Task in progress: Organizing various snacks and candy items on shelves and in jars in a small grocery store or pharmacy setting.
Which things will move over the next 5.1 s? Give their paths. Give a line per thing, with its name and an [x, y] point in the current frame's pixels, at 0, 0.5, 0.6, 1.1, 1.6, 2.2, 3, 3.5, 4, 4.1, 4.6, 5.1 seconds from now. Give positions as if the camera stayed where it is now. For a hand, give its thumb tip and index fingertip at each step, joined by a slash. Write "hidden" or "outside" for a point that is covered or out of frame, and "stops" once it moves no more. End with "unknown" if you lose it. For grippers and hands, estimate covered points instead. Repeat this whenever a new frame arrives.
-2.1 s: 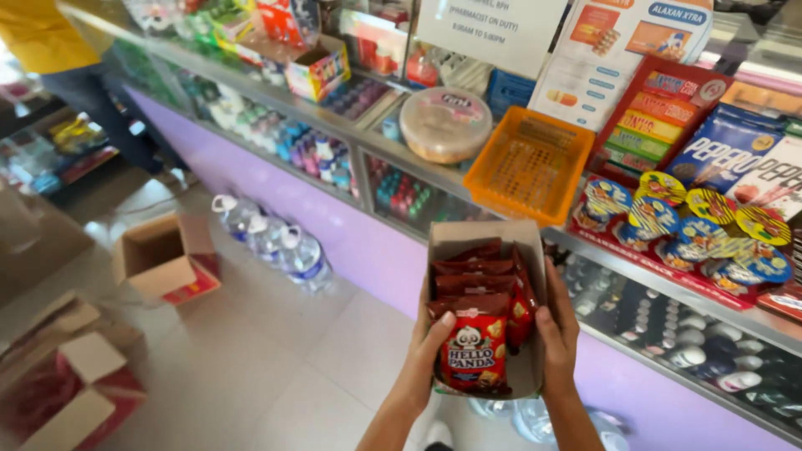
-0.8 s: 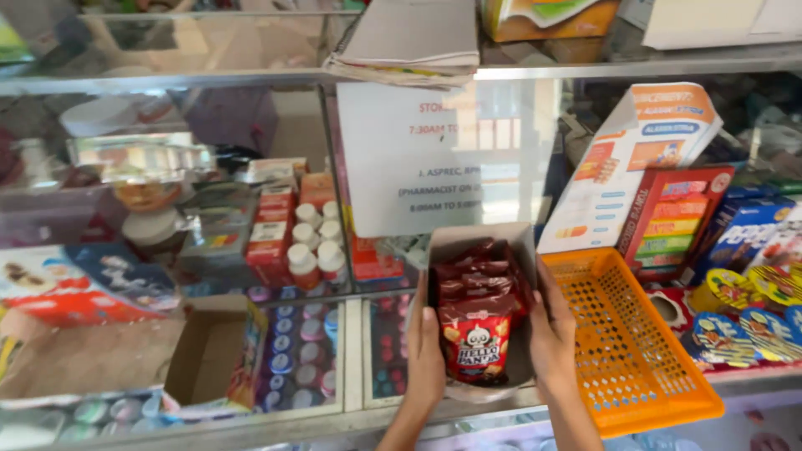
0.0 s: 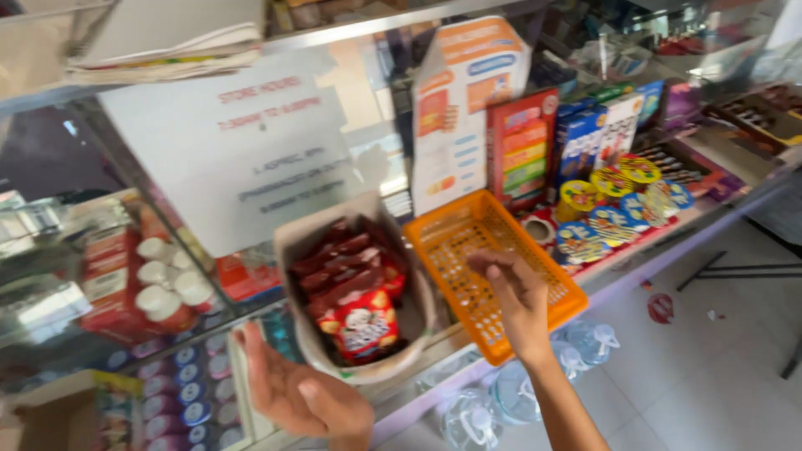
orange plastic basket: [491, 269] [483, 271] [487, 273] [476, 276] stops
left hand: [305, 380]/[248, 353] [523, 347]/[520, 335] [526, 344]/[519, 331] [527, 356]/[513, 347] [592, 316]/[587, 284] outside outside outside outside outside outside outside
right hand: [493, 270]/[483, 255] [579, 303]/[570, 289] [578, 300]/[572, 288] [556, 311]/[552, 295] [610, 279]/[611, 267] outside outside outside outside outside outside outside

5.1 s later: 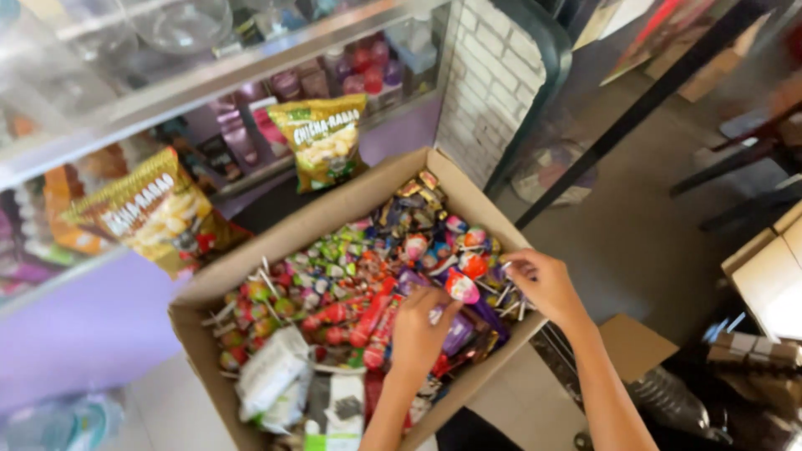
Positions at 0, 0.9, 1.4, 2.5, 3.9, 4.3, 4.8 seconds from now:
purple Cadbury Dairy Milk bars: [489, 321] [482, 306] [492, 290] outside outside outside hidden
left hand: [457, 304]/[447, 302] [463, 291]/[461, 285] [436, 277]/[422, 266] [237, 444]/[231, 417] outside outside unknown
right hand: [509, 269]/[508, 258] [456, 293]/[459, 269] [466, 281]/[475, 253] [340, 416]/[327, 373] outside outside outside

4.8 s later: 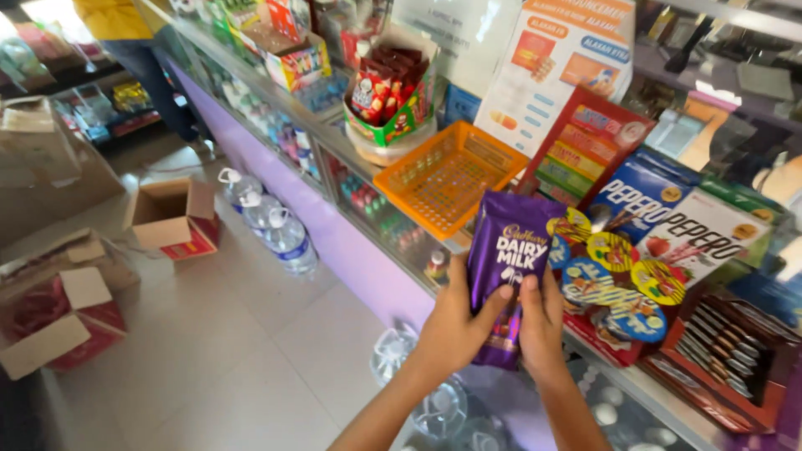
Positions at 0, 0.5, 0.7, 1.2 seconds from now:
purple Cadbury Dairy Milk bars: [509, 276] [492, 158] [490, 132] [503, 128]
left hand: [507, 287]/[477, 251] [482, 152]/[478, 136] [482, 126]/[482, 101] [483, 149]/[496, 90]
right hand: [532, 276]/[528, 248] [509, 166]/[524, 156] [505, 141]/[525, 133] [520, 141]/[535, 136]

